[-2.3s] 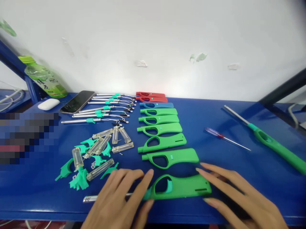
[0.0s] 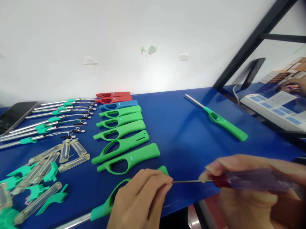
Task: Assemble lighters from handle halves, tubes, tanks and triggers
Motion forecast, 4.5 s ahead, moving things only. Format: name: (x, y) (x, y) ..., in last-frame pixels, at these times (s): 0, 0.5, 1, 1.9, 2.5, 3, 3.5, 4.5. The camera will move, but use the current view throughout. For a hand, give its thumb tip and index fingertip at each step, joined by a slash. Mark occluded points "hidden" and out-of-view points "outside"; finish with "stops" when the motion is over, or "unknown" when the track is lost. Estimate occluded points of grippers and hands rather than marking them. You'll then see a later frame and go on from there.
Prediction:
assembled green lighter: (109, 205) (110, 205) (110, 205) (109, 203) (105, 207) stops
screwdriver with purple and red handle: (223, 181) (203, 178) (192, 174) (178, 166) (165, 178) (174, 173) (172, 174) (167, 176)
left hand: (161, 183)/(173, 181) (162, 176)/(172, 162) (161, 176)/(173, 164) (166, 176)/(171, 166) (165, 178)/(170, 166) (166, 178)/(170, 162) (164, 176)/(170, 161) (163, 176)/(168, 158)
right hand: (226, 182)/(233, 169) (211, 179)/(200, 167) (201, 174)/(192, 167) (179, 167)/(172, 155) (177, 180)/(154, 184) (178, 175)/(166, 172) unknown

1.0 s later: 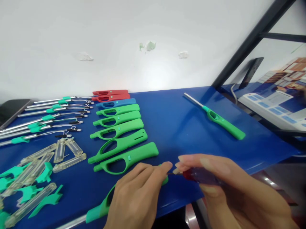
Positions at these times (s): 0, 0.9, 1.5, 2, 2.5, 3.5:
assembled green lighter: (106, 206) (105, 205) (101, 208) stops
screwdriver with purple and red handle: (191, 174) (177, 166) (163, 178) (173, 173) (171, 174) (166, 177)
left hand: (159, 175)/(171, 164) (165, 176)/(170, 165) (163, 178)/(169, 165) (164, 177)/(168, 161) (162, 176)/(168, 160) (162, 176)/(167, 157)
right hand: (200, 174)/(191, 167) (178, 167)/(171, 155) (176, 180)/(152, 185) (177, 175)/(165, 173) unknown

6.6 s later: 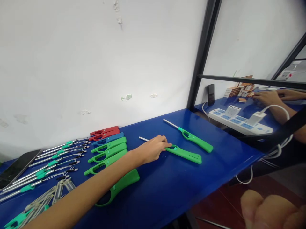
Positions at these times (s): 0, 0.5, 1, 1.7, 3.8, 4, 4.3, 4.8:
screwdriver with purple and red handle: hidden hidden (166, 162) (158, 166) stops
green handle half with label: (122, 184) (122, 184) (122, 184) (121, 192) hidden hidden (136, 195) (136, 195)
green handle half with ribbed interior: hidden hidden hidden hidden (137, 192) (137, 192) (135, 192) (140, 209)
metal tube with teal collar and wires: (28, 188) (28, 188) (28, 188) (28, 188) (25, 194) (9, 197) outside outside
left hand: (169, 156)/(171, 148) (172, 157)/(174, 147) (103, 175)/(115, 170) (88, 215)/(100, 201) (35, 195)/(38, 182) (27, 195)/(28, 181) outside outside

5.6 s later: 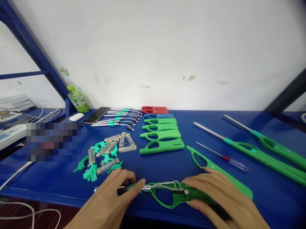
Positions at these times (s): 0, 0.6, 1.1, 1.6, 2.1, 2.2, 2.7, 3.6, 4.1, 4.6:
green handle half with ribbed interior: (178, 195) (177, 196) (178, 197) (177, 197) (175, 198) (175, 197) (177, 199) (177, 202) stops
teal plastic trigger: (116, 167) (116, 167) (116, 167) (117, 168) (118, 169) (118, 168) (166, 198) (173, 194) stops
left hand: (118, 194)/(150, 179) (118, 194)/(148, 179) (119, 192)/(147, 179) (119, 184)/(131, 170) (113, 172)/(115, 168) (109, 172)/(114, 167) (140, 193)/(160, 188) (148, 186)/(167, 187) (149, 186)/(166, 189) (145, 183)/(168, 184)
right hand: (192, 199)/(185, 183) (190, 195)/(184, 191) (193, 194)/(187, 192) (190, 197)/(186, 193) (192, 195)/(186, 195) (191, 195)/(185, 195) (190, 192)/(186, 193) (192, 192)/(186, 198) (193, 193)/(189, 201) (191, 193)/(186, 198)

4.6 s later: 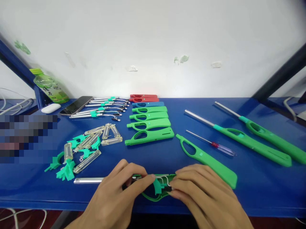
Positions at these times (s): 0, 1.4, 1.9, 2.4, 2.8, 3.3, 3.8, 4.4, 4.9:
left hand: (129, 177)/(154, 176) (133, 182)/(156, 179) (147, 189)/(156, 179) (148, 187)/(157, 180) (141, 188)/(156, 179) (130, 180)/(149, 177) (130, 180)/(143, 178) (130, 179)/(145, 178) (125, 191)/(143, 180)
right hand: (176, 185)/(172, 190) (178, 187)/(172, 188) (179, 187)/(170, 189) (175, 187)/(168, 188) (176, 193)/(170, 186) (176, 190)/(167, 180) (178, 192)/(167, 183) (179, 195)/(168, 192) (179, 195)/(167, 190)

